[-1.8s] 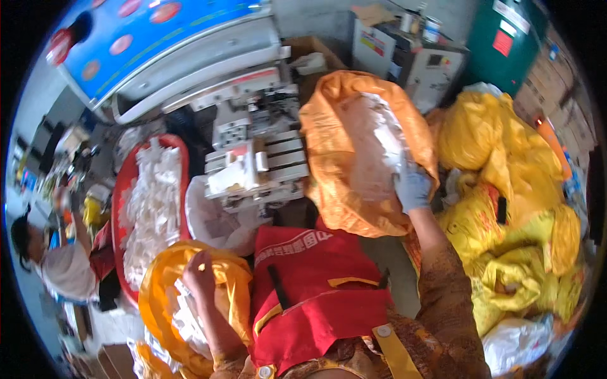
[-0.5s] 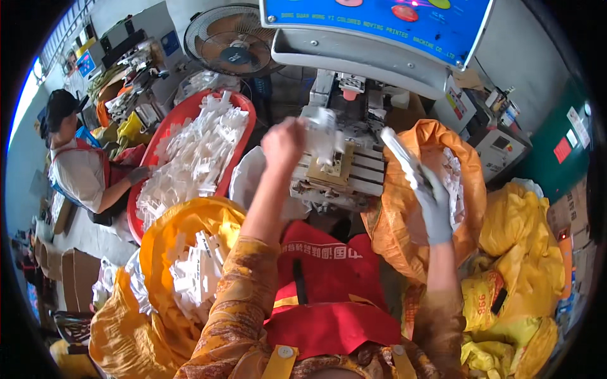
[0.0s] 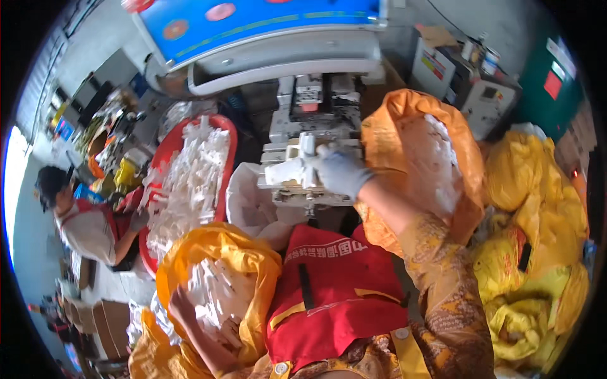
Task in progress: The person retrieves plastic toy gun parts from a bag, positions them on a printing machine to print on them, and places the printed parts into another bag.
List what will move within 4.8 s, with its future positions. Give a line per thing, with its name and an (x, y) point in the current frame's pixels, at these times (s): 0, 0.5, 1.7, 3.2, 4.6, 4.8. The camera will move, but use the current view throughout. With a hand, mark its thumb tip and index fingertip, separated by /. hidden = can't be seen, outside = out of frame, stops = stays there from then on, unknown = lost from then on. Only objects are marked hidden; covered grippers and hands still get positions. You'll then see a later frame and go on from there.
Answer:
white plastic toy gun: hidden hidden hidden hidden (433, 155) (432, 183)
left hand: (177, 285)/(180, 289) (198, 252)/(195, 249) (265, 237)/(262, 234) (219, 252)/(214, 245) (254, 259)/(251, 246) (253, 258)/(252, 249)
right hand: (318, 171)/(306, 160) (422, 163)/(418, 156) (450, 200)/(441, 185) (376, 184)/(367, 171) (446, 149)/(444, 152) (447, 176)/(447, 189)

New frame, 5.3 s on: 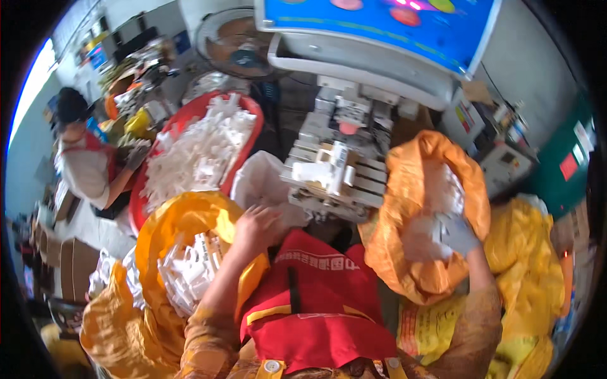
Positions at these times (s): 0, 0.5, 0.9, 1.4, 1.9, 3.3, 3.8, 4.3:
white plastic toy gun: (326, 171) (323, 144) (195, 228) hidden hidden hidden hidden hidden
white plastic toy gun: (438, 232) (438, 172) (328, 173) (322, 172) (322, 172) (335, 158) hidden hidden
white plastic toy gun: hidden hidden hidden hidden (454, 194) (437, 184) (322, 171) (327, 169)
left hand: (276, 222)/(280, 209) (308, 134)/(299, 141) (176, 226)/(176, 228) (174, 232)/(172, 229) (204, 235)/(204, 233) (316, 144)/(305, 151) (158, 242)/(159, 249) (188, 227)/(187, 226)
right hand: (442, 231)/(438, 217) (445, 207)/(445, 178) (348, 182)/(337, 168) (431, 199)/(428, 199) (462, 207)/(465, 194) (437, 212)/(437, 197) (341, 181)/(336, 166) (346, 184)/(349, 168)

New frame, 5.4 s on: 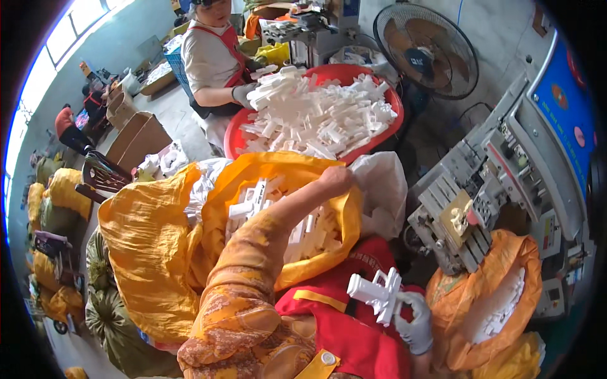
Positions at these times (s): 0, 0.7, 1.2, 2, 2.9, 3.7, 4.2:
white plastic toy gun: (378, 294) hidden hidden (489, 249) (456, 215) stops
bunch of white plastic toy guns: hidden (292, 206) (280, 237) (455, 317) (458, 327) hidden hidden
white plastic toy gun: hidden hidden hidden (346, 270) (346, 270) (316, 277) (328, 278)
yellow woven sack: (283, 218) (284, 231) stops
left hand: (344, 185)/(354, 179) (265, 171)/(273, 170) (312, 228)/(325, 221) (457, 305)/(463, 299) (443, 331)/(455, 320) (421, 314)/(427, 313) (418, 303)/(421, 303)
right hand: (397, 309)/(401, 295) (301, 153)/(297, 147) (295, 226)/(297, 209) (489, 282)/(500, 267) (458, 326)/(479, 305) (337, 292)/(323, 269) (340, 289)/(328, 264)

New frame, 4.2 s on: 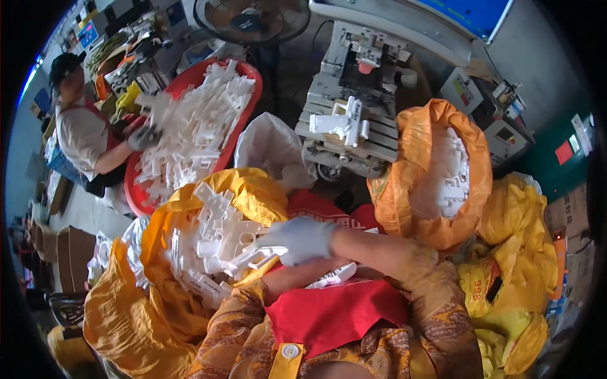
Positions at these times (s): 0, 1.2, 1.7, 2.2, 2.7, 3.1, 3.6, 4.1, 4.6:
white plastic toy gun: (341, 123) (341, 123) (341, 123) (341, 123) (345, 124) (256, 128) hidden hidden hidden
white plastic toy gun: (216, 206) (229, 198) (185, 177) (429, 173) (422, 179) stops
white plastic toy gun: hidden hidden hidden hidden hidden hidden (219, 219) (228, 219) (362, 209)
left hand: (367, 220)/(372, 218) (215, 205)/(216, 187) (187, 207)/(174, 181) (408, 197)/(414, 161) (322, 116)/(318, 116) (206, 131)/(216, 137) (175, 263)/(174, 260) (222, 204)/(221, 196) (250, 162)/(250, 154)
right hand: (286, 256)/(260, 243) (256, 239)/(230, 224) (248, 251)/(225, 222) (464, 193)/(484, 171) (461, 185)/(478, 165) (386, 181)/(387, 156) (230, 224)/(210, 205) (262, 235)/(242, 227) (393, 221)/(388, 198)

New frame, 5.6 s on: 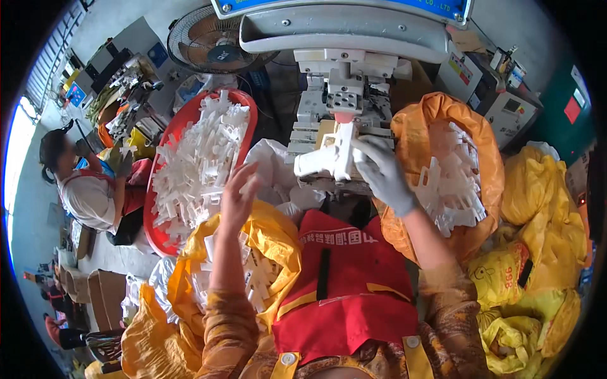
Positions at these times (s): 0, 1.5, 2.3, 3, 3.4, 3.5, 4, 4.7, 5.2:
white plastic toy gun: (330, 156) (328, 150) (328, 150) (333, 149) (246, 201) (214, 241) hidden hidden hidden
white plastic toy gun: hidden hidden (433, 193) (448, 177) (336, 143) (327, 143) (327, 149) stops
white plastic toy gun: hidden hidden hidden hidden hidden hidden hidden (226, 291) (318, 249)
left hand: (257, 180)/(256, 164) (170, 283)/(170, 283) (278, 187)/(276, 177) (303, 132)/(303, 141) (203, 203)/(214, 205) (178, 245)/(189, 244) (196, 267)/(195, 268) (204, 312)/(210, 314) (267, 245)/(270, 239)
right hand: (362, 167)/(355, 144) (290, 270)/(273, 259) (446, 216)/(441, 196) (460, 201)/(442, 186) (364, 162)/(359, 138) (356, 156)/(346, 136) (333, 180)/(318, 160) (283, 289)/(254, 267) (348, 268)/(344, 237)

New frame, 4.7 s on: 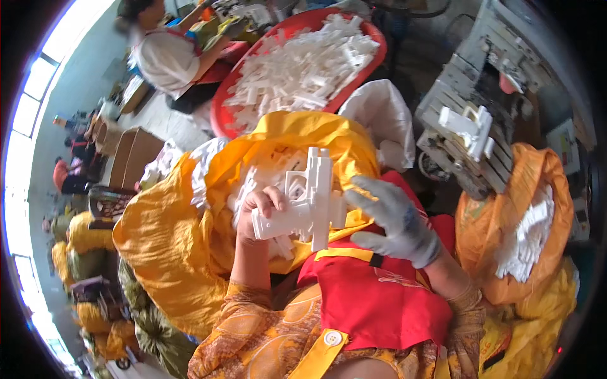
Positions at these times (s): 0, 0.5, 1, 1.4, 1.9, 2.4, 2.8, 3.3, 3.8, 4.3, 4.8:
white plastic toy gun: (469, 130) (469, 130) (469, 130) (475, 137) (301, 135) hidden hidden hidden hidden hidden hidden
white plastic toy gun: (303, 204) (426, 214) (481, 228) (518, 224) (468, 125) stops
left hand: (258, 214)/(262, 219) (367, 179)/(374, 175) (394, 128)/(399, 124) (457, 111)/(451, 111) (265, 129)/(268, 132) (223, 176)/(222, 173) (235, 188)/(238, 182) (266, 221)/(268, 216) (294, 235)/(294, 217) (248, 194)/(237, 173) (231, 166)/(232, 164)
right hand: (362, 233)/(354, 194) (431, 248)/(447, 218) (489, 257)/(490, 237) (517, 255)/(517, 237) (487, 156)/(486, 136) (379, 197)/(369, 187) (356, 186)/(345, 169) (334, 174)/(328, 146) (343, 208)/(338, 201) (293, 215)/(288, 207) (308, 202)/(308, 189)

